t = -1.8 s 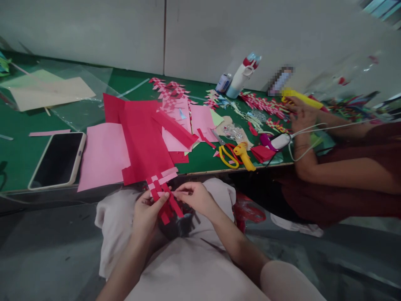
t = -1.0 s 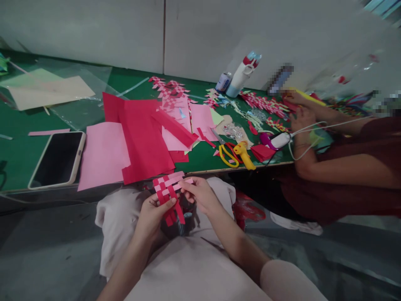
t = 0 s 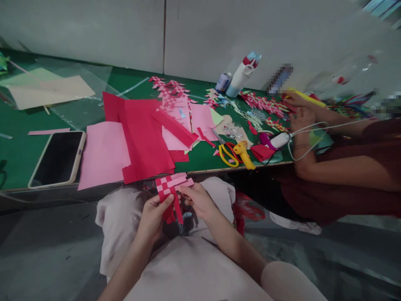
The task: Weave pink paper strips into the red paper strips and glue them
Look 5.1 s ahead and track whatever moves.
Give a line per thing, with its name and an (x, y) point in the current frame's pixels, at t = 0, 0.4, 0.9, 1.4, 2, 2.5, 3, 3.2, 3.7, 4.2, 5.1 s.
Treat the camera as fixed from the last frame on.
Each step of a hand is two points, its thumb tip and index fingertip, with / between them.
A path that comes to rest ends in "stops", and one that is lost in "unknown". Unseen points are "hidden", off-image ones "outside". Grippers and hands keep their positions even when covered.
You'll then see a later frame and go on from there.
pink and red woven paper strip piece: (170, 190) (173, 193) (175, 195) (174, 195) (172, 193) (172, 193) (171, 192) (172, 192) (176, 188) (179, 179) (169, 148)
left hand: (175, 196)/(176, 194) (176, 198)/(178, 197) (178, 201)/(180, 201) (177, 200)/(179, 199) (174, 196)/(176, 195) (178, 200)/(179, 198) (175, 198)/(177, 196) (176, 199)/(179, 196) (176, 199)/(177, 194) (161, 179)/(169, 185) (166, 145)/(167, 154)
right hand: (176, 187)/(178, 191) (176, 186)/(181, 190) (181, 180)/(187, 188) (176, 187)/(182, 189) (177, 189)/(180, 192) (176, 186)/(180, 193) (177, 186)/(181, 192) (177, 185)/(181, 192) (173, 191)/(176, 189) (187, 183)/(171, 181) (170, 135)/(168, 136)

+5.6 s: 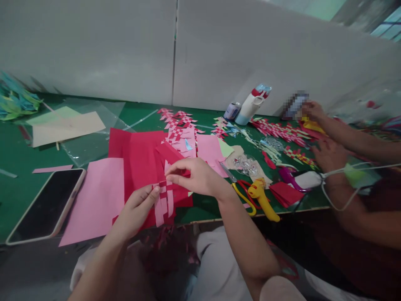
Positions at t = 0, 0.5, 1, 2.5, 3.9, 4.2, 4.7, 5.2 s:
pink and red woven paper strip piece: (165, 194) (162, 194) (161, 198) (160, 196) (153, 188) (154, 185) (157, 181) (155, 184)
left hand: (161, 189)/(158, 202) (159, 189)/(158, 204) (159, 191)/(160, 205) (158, 187)/(162, 192) (151, 181)/(152, 179) (149, 180)/(152, 179) (155, 186)/(159, 191) (161, 192)/(163, 190)
right hand: (168, 179)/(165, 180) (172, 184)/(169, 187) (170, 187)/(168, 189) (165, 184)/(168, 185) (155, 186)/(165, 194) (154, 185)/(161, 190) (157, 180)/(160, 183) (159, 174)/(166, 184)

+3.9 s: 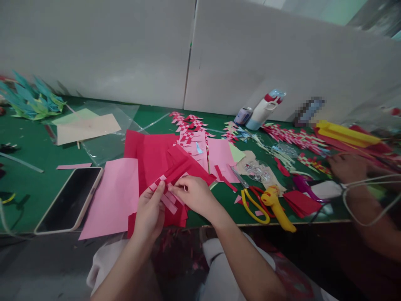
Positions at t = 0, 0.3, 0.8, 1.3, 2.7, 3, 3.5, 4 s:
left hand: (167, 182)/(167, 180) (165, 181)/(167, 180) (171, 187)/(174, 192) (177, 194)/(177, 192) (178, 194)/(180, 195) (178, 194)/(179, 191) stops
right hand: (169, 187)/(179, 196) (170, 186)/(175, 192) (173, 182)/(175, 185) (175, 176)/(180, 186) (176, 175)/(183, 184) (175, 176)/(181, 184) stops

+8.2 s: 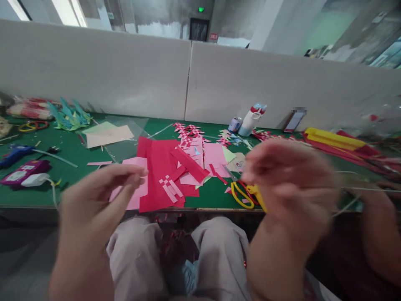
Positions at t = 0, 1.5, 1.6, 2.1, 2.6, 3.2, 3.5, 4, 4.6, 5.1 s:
pink and red woven paper strip piece: (172, 186) (177, 178) (177, 178) (177, 176) (180, 176) (180, 179) (182, 176) stops
left hand: (145, 180)/(142, 171) (173, 173)/(169, 173) (173, 172)/(170, 172) (177, 176)/(174, 174) (181, 178)/(178, 176) (179, 172)/(176, 174) (179, 177)/(178, 177) (182, 180)/(180, 179) (183, 181)/(179, 183) (184, 181)/(180, 183)
right hand: (241, 175)/(232, 157) (177, 176)/(177, 178) (177, 176)/(177, 178) (177, 177)/(178, 180) (182, 170)/(184, 175) (181, 171)/(182, 174) (186, 167)/(191, 175) (181, 174)/(181, 176) (184, 169)/(185, 176) (187, 168)/(191, 179)

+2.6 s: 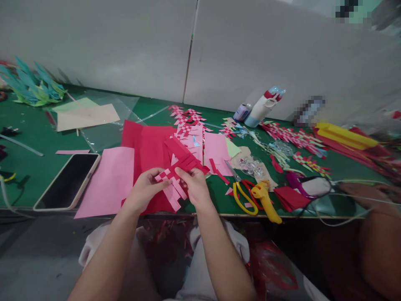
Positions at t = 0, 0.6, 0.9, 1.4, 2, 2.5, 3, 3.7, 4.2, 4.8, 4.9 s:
left hand: (173, 179)/(170, 175) (170, 171)/(167, 173) (171, 177)/(170, 176) (174, 181)/(172, 179) (175, 183)/(170, 184) (177, 183)/(172, 184) (176, 186)/(170, 186) (177, 182)/(176, 179) (178, 180)/(175, 178) (166, 173)/(165, 169) (164, 174)/(164, 170)
right hand: (175, 169)/(178, 174) (174, 170)/(175, 173) (180, 165)/(186, 175) (173, 174)/(174, 175) (177, 167)/(178, 175) (181, 166)/(186, 179) (177, 170)/(186, 182) (177, 168)/(186, 179) (180, 166)/(184, 170) (172, 172)/(171, 173) (170, 174)/(169, 175)

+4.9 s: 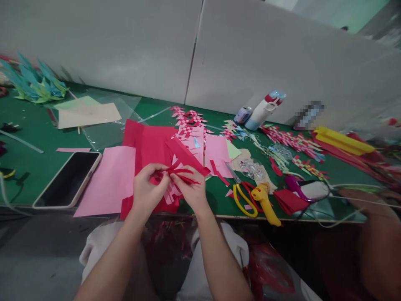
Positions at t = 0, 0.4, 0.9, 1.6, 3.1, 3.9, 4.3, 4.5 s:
right hand: (173, 174)/(171, 175) (171, 175)/(171, 171) (171, 176)/(172, 176) (175, 172)/(175, 173) (179, 170)/(182, 168) (175, 174)/(176, 180) (172, 177)/(171, 177) (172, 177)/(171, 178)

